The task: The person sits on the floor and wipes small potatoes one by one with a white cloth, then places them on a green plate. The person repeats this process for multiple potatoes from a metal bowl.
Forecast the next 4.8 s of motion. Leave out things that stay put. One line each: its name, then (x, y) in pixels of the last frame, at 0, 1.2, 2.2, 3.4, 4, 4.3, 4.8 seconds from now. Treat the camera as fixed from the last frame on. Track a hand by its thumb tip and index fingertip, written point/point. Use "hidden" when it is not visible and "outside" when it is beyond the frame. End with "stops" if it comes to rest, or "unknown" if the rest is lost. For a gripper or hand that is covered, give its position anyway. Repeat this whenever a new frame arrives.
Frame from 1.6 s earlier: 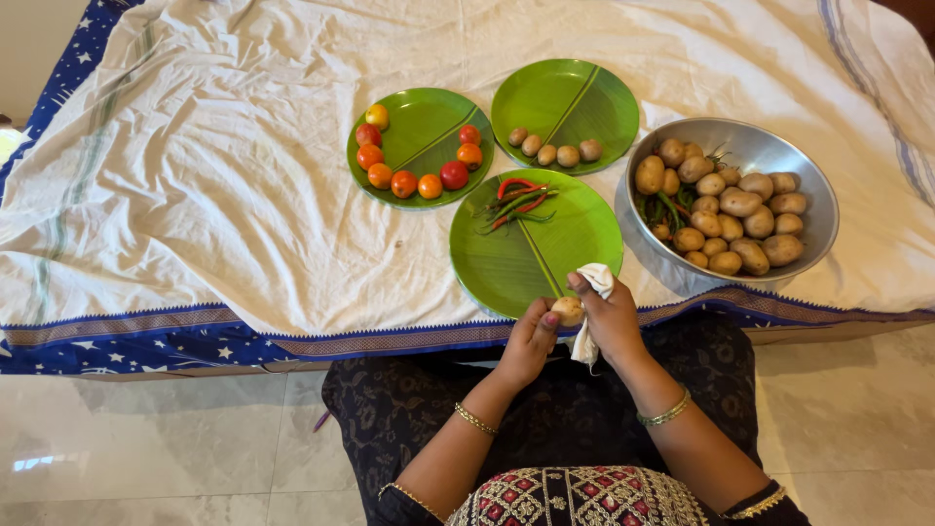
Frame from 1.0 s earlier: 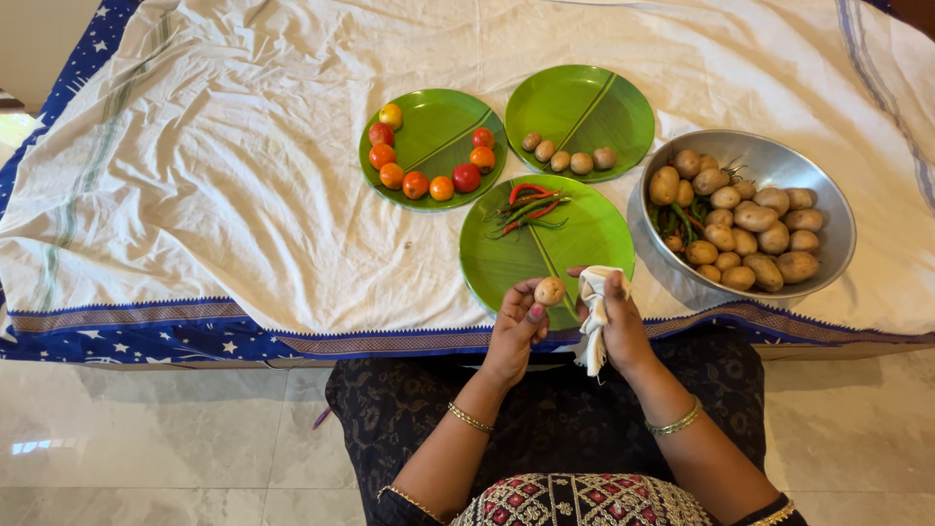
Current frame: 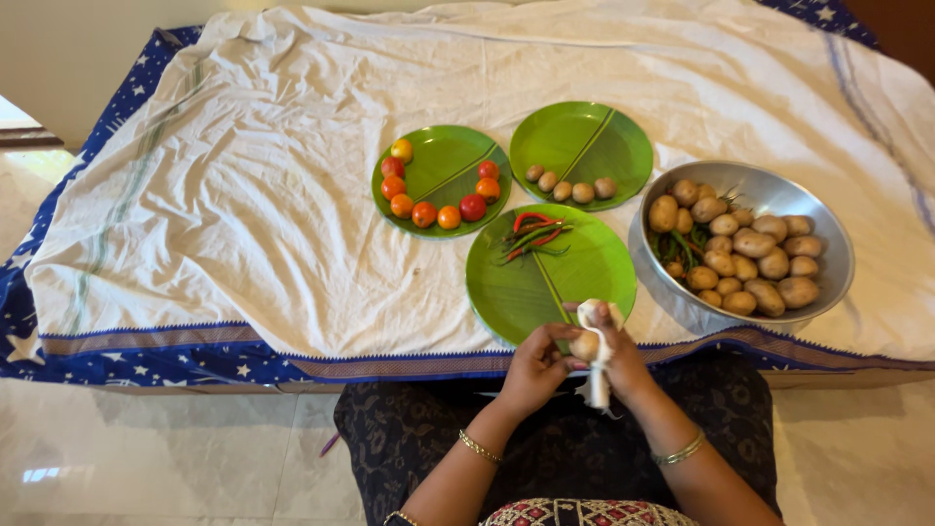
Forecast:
white wiping cloth: (596, 345) (599, 326) (620, 321) (623, 324) (621, 341) (632, 328) (624, 321)
small round potato: (584, 345) (588, 324) (612, 315) (624, 302) (631, 308) (630, 304) (623, 292)
left hand: (581, 364)/(574, 335) (581, 331)/(581, 344) (612, 313)/(596, 316) (622, 332)/(617, 281) (625, 319)/(623, 307) (637, 323)/(629, 288) (630, 329)/(639, 290)
right hand: (608, 308)/(570, 310) (594, 320)/(580, 306) (628, 301)/(601, 302) (640, 307)/(608, 292) (658, 292)/(613, 302) (651, 294)/(614, 296) (635, 297)/(607, 292)

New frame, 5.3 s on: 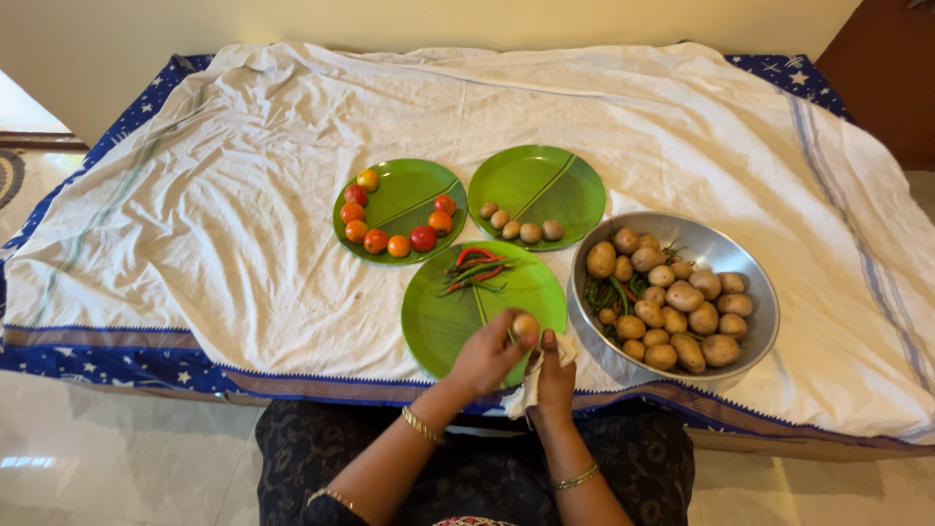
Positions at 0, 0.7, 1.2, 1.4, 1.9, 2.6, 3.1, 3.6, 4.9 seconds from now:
white wiping cloth: (539, 373) (543, 371) (539, 375) (541, 374) (538, 377) (528, 382) (522, 384) (467, 384) (471, 364)
small round potato: (524, 327) (572, 225) hidden hidden hidden (573, 226) stops
left hand: (533, 340)/(523, 318) (566, 237)/(567, 217) (582, 240)/(583, 224) (574, 235)/(578, 233) (587, 223)/(601, 217) (634, 281)/(636, 272) (614, 287)/(601, 251) (457, 359)/(482, 363) (435, 372)/(460, 343)
right hand: (552, 333)/(538, 344) (554, 334)/(547, 349) (549, 336)/(543, 350) (549, 335)/(541, 349) (544, 338)/(539, 350) (543, 362)/(516, 360) (522, 351)/(517, 338) (440, 381)/(455, 358) (444, 355)/(457, 351)

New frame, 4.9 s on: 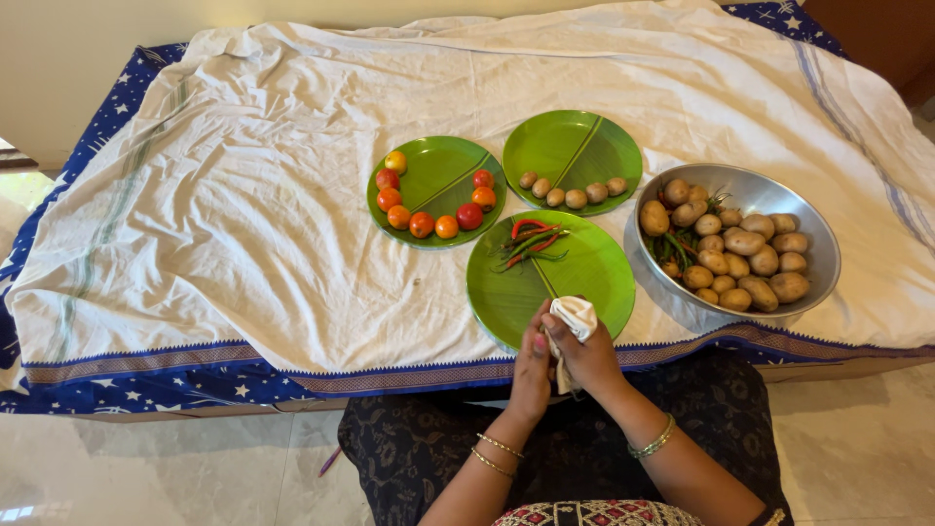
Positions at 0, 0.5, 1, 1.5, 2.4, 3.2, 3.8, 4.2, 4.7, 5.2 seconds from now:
white wiping cloth: (571, 324) (554, 341) (561, 338) (535, 346) (569, 322) (538, 325) (564, 322) (588, 332) (540, 344) (545, 346)
small oval potato: hidden hidden hidden hidden (545, 338) hidden hidden (562, 333) (521, 337) (533, 338)
left hand: (538, 337)/(546, 308) (519, 323)/(544, 354) (531, 334)/(558, 327) (508, 324)/(543, 342) (550, 348)/(547, 329) (540, 342)/(516, 301) (573, 367)/(546, 308) (558, 348)/(555, 313) (500, 330)/(522, 328) (507, 348)/(539, 346)
right hand: (547, 319)/(549, 316) (532, 350)/(549, 325) (537, 334)/(552, 328) (514, 349)/(533, 328) (542, 310)/(547, 315) (525, 341)/(531, 290) (554, 312)/(563, 313) (578, 302)/(568, 329) (516, 359)/(523, 318) (519, 362)/(546, 359)

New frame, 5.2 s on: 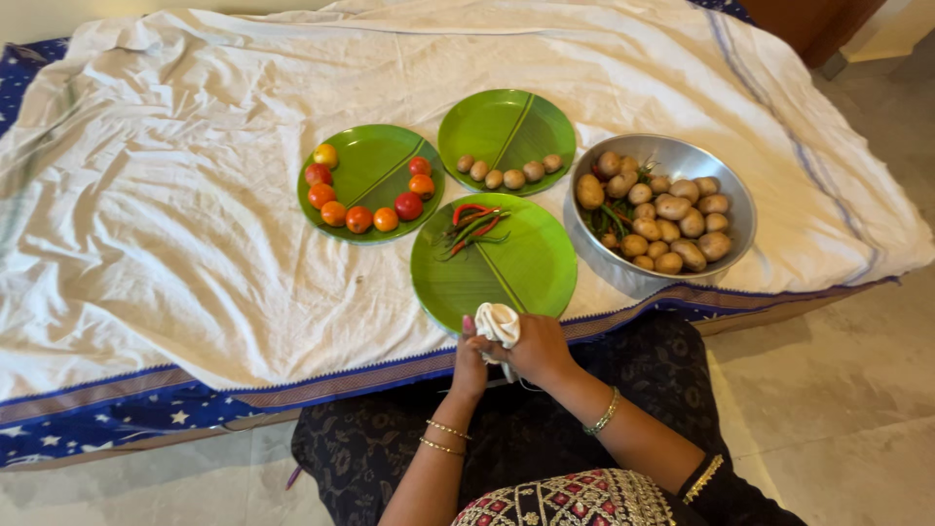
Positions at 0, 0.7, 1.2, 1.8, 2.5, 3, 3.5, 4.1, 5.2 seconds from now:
white wiping cloth: (497, 327) (514, 344) (528, 321) (554, 303) (560, 296) (558, 301) (554, 313) (562, 299) (563, 299)
small oval potato: (485, 321) (501, 321) (494, 327) (531, 302) (533, 294) (543, 303) (535, 311) (543, 315) (543, 308)
left hand: (461, 333)/(494, 327) (484, 313)/(507, 324) (476, 316)/(495, 350) (550, 294)/(535, 295) (551, 311)/(522, 291) (550, 326)/(542, 281) (536, 326)/(536, 288) (552, 336)/(538, 289) (556, 332)/(536, 295)
right hand: (472, 347)/(499, 340) (499, 339)/(507, 305) (512, 317)/(508, 315) (547, 287)/(529, 293) (550, 289)/(531, 286) (545, 301)/(529, 294) (547, 293)/(521, 298) (546, 285)/(539, 293) (557, 293)/(531, 297)

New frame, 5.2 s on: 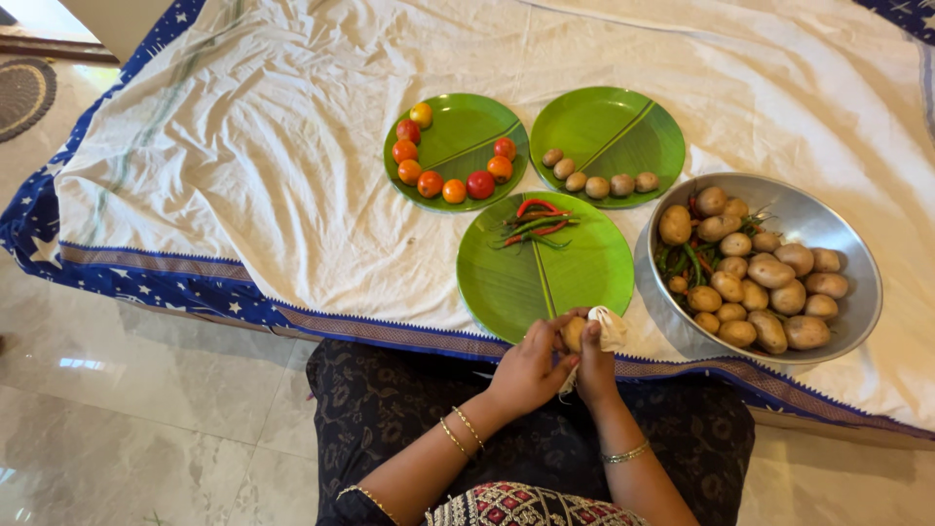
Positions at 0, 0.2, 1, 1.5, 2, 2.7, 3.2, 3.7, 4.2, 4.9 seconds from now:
white wiping cloth: (602, 332) (607, 330) (581, 337) (590, 359) (566, 357) (585, 356) (582, 342) (587, 351) (614, 333) (583, 372)
small oval potato: (574, 333) (585, 342) (568, 320) (579, 339) (577, 328) (574, 313) (577, 319) (586, 311) (593, 322) (590, 318)
left hand: (575, 363)/(568, 319) (586, 367)/(581, 321) (566, 340)/(566, 304) (586, 366)/(584, 318) (551, 318)/(552, 294) (579, 338)/(561, 282) (572, 340)/(575, 294) (580, 330)/(585, 291) (604, 346)/(597, 303) (575, 321)/(586, 299)
right hand: (597, 323)/(571, 317) (615, 318)/(584, 319) (613, 323)/(573, 283) (599, 316)/(591, 302) (572, 320)/(553, 292) (601, 313)/(589, 294) (595, 309)/(574, 297) (609, 307)/(586, 301) (618, 312)/(589, 310) (621, 309)/(566, 300)

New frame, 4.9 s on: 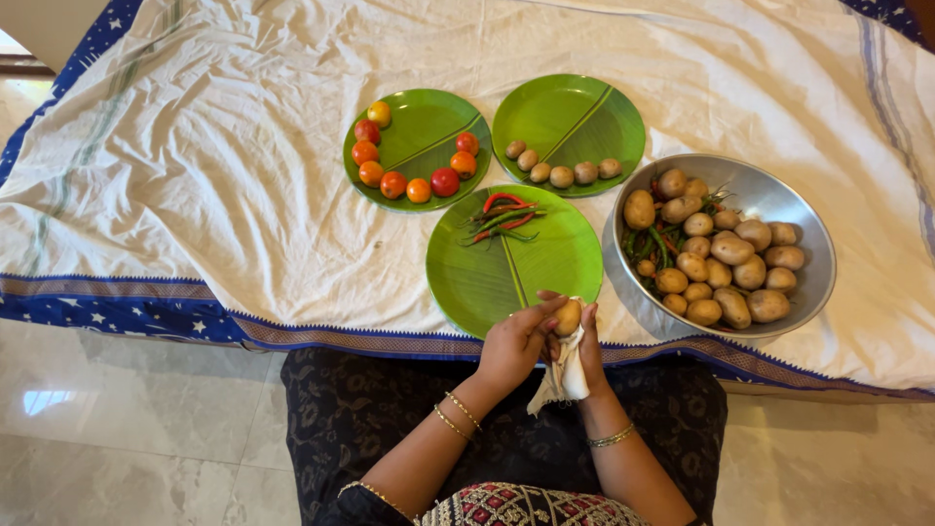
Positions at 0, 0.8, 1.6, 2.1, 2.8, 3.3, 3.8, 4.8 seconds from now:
white wiping cloth: (564, 371) (710, 360) (790, 403) (776, 428) (654, 332) (549, 356) (567, 351) (566, 338)
small oval potato: (567, 317) (534, 320) (515, 314) (504, 305) (488, 321) (532, 344) hidden hidden
left hand: (552, 322)/(562, 299) (550, 335)/(539, 311) (528, 329)/(527, 312) (516, 321)/(516, 302) (493, 332)/(502, 321) (527, 354)/(527, 364) (433, 300)/(387, 279) (527, 311)/(525, 302)
right hand: (597, 305)/(542, 299) (698, 333)/(709, 338) (782, 376)/(800, 377) (773, 397)/(787, 406) (626, 314)/(633, 308) (541, 329)/(533, 323) (577, 309)/(567, 307) (558, 324)/(564, 295)

